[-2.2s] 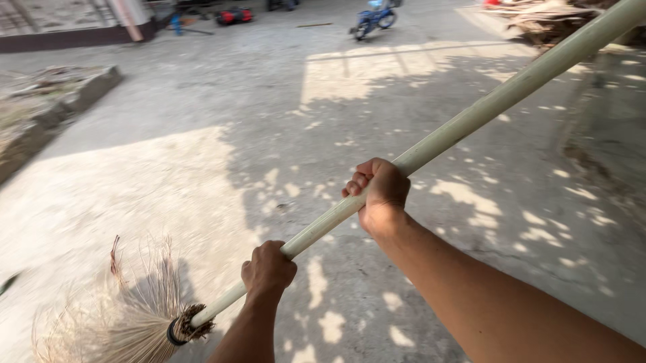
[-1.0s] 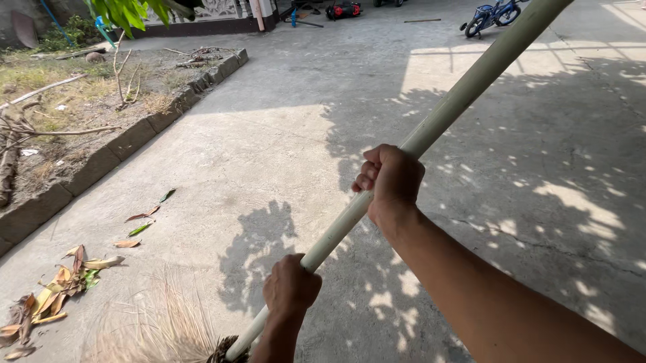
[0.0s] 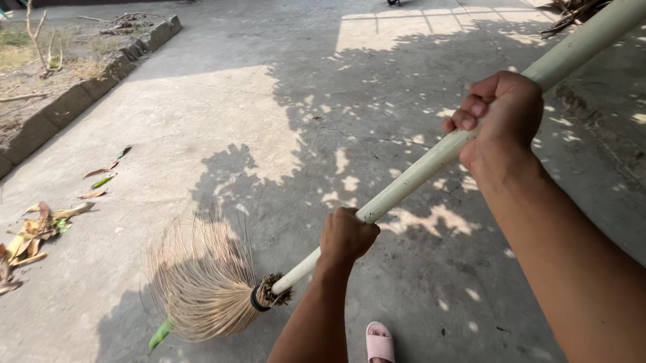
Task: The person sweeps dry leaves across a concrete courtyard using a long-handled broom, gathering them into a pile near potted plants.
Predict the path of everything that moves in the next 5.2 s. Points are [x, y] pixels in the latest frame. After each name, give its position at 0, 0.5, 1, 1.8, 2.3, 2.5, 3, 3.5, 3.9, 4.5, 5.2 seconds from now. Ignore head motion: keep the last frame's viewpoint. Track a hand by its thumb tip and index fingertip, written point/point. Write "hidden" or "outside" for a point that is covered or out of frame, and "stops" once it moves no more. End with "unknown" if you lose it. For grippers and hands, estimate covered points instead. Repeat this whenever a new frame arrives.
long-handled stick broom: [376, 209] [303, 287] [337, 216] [97, 259] [205, 144] [211, 120] [154, 161] [214, 99] [234, 96] [22, 194] [28, 188]
pile of dry leaves: [32, 237] [32, 237] [32, 237] [32, 237] [32, 237] [32, 237] outside outside outside outside outside
left hand: [368, 231]/[364, 222] [268, 312]/[270, 309] [315, 229]/[316, 218] [82, 287]/[87, 285] [198, 162]/[202, 157] [209, 142]/[215, 139] [145, 186]/[149, 195] [201, 114]/[203, 117] [234, 117]/[242, 114] [29, 234]/[31, 229] [9, 220]/[15, 221]
right hand: [480, 85]/[490, 92] [416, 187]/[424, 195] [543, 122]/[546, 133] [189, 153]/[202, 166] [315, 60]/[315, 75] [280, 55]/[287, 65] [184, 93]/[193, 98] [285, 21]/[290, 36] [279, 45]/[281, 53] [31, 128]/[44, 128] [90, 113]/[96, 118]

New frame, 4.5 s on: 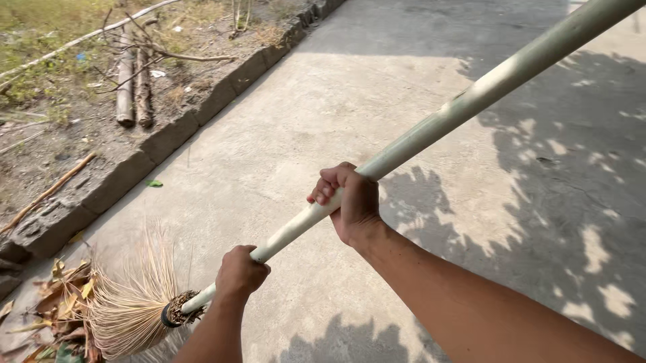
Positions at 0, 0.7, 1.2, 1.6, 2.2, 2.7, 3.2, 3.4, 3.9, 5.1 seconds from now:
long-handled stick broom: [281, 239] [291, 238] [417, 184] [227, 208] [133, 252] [295, 205] [260, 220] [200, 235] [122, 259] [8, 329]
pile of dry leaves: [61, 308] outside stops
left hand: [264, 268]/[263, 255] [256, 256]/[259, 254] [378, 195]/[384, 191] [228, 226]/[231, 213] [115, 281]/[126, 277] [271, 214]/[274, 222] [255, 240]/[260, 228] [198, 257]/[201, 247] [100, 285]/[110, 288] [35, 360]/[43, 353]
right hand: [327, 173]/[343, 179] [395, 160]/[400, 168] outside [245, 172]/[258, 179] [182, 166]/[195, 177] [431, 139]/[435, 149] [299, 172]/[310, 179] [217, 190]/[228, 192] [207, 160]/[218, 173] outside/[19, 226]

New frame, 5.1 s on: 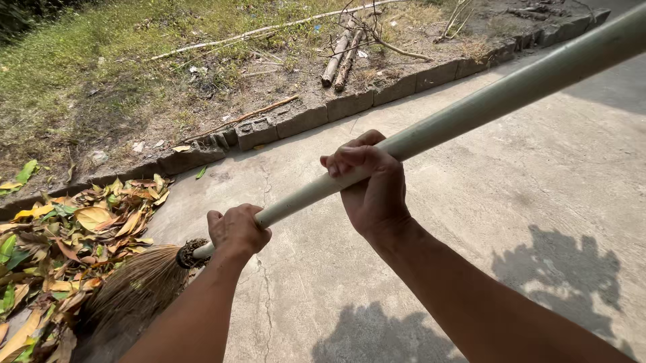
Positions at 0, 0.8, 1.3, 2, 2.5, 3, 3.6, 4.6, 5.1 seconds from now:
long-handled stick broom: [283, 208] [378, 281] [358, 348] outside outside outside outside hidden hidden
left hand: [260, 234]/[264, 232] [335, 305]/[335, 306] [314, 358]/[311, 349] outside outside outside outside outside outside
right hand: [343, 150]/[361, 148] [508, 174]/[515, 191] [497, 272]/[522, 305] unknown

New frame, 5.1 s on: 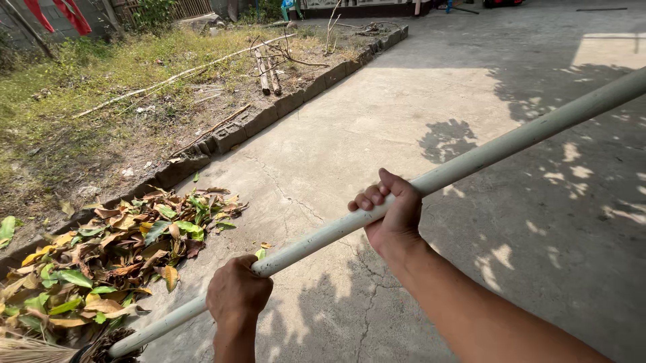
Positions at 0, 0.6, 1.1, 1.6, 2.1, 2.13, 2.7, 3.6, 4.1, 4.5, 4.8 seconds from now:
long-handled stick broom: [288, 255] outside outside outside outside outside hidden hidden outside outside outside
left hand: [259, 277]/[263, 267] outside outside outside outside outside outside unknown
right hand: [382, 170]/[390, 190] [171, 311]/[187, 340] outside outside outside outside unknown

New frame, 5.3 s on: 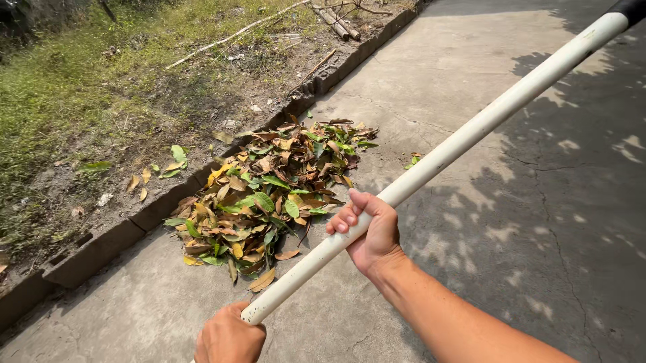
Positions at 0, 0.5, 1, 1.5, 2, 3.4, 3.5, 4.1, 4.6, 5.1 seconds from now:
long-handled stick broom: [285, 286] [184, 269] [313, 319] outside outside outside outside outside outside outside
left hand: [251, 324]/[253, 304] [179, 292]/[174, 275] [272, 324]/[284, 322] outside outside outside outside outside outside outside
right hand: [354, 192]/[364, 210] [200, 210]/[212, 222] [453, 260]/[459, 290] [257, 335]/[264, 357] outside unknown

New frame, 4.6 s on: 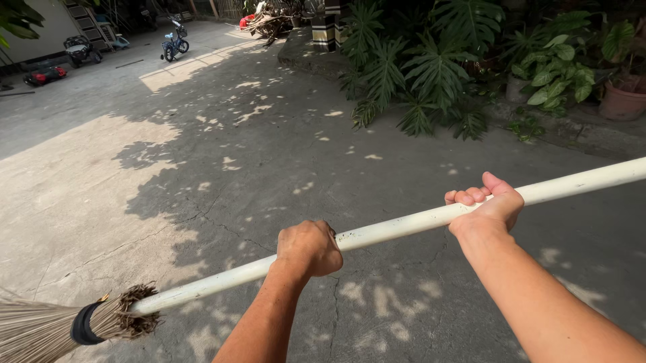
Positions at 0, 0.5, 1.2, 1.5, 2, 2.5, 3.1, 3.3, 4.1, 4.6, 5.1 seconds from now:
long-handled stick broom: [365, 236] [249, 222] [269, 162] [242, 157] [209, 172] [175, 135] [31, 226] outside [137, 156] [168, 148] [169, 134]
left hand: [321, 250]/[326, 243] [237, 254]/[236, 235] [248, 177]/[256, 174] [243, 181]/[243, 170] [190, 191]/[195, 195] [167, 151]/[173, 150] [31, 261]/[31, 256] outside [121, 183]/[124, 182] [151, 163]/[153, 166] [153, 151]/[157, 153]
right hand: [492, 177]/[497, 196] [295, 164]/[300, 177] [354, 83]/[358, 98] [288, 89]/[296, 97] [257, 110]/[262, 115] [226, 70]/[230, 78] [48, 160]/[62, 160] [13, 170]/[29, 170] [167, 96]/[173, 98] [203, 101]/[207, 103] [200, 83]/[205, 85]

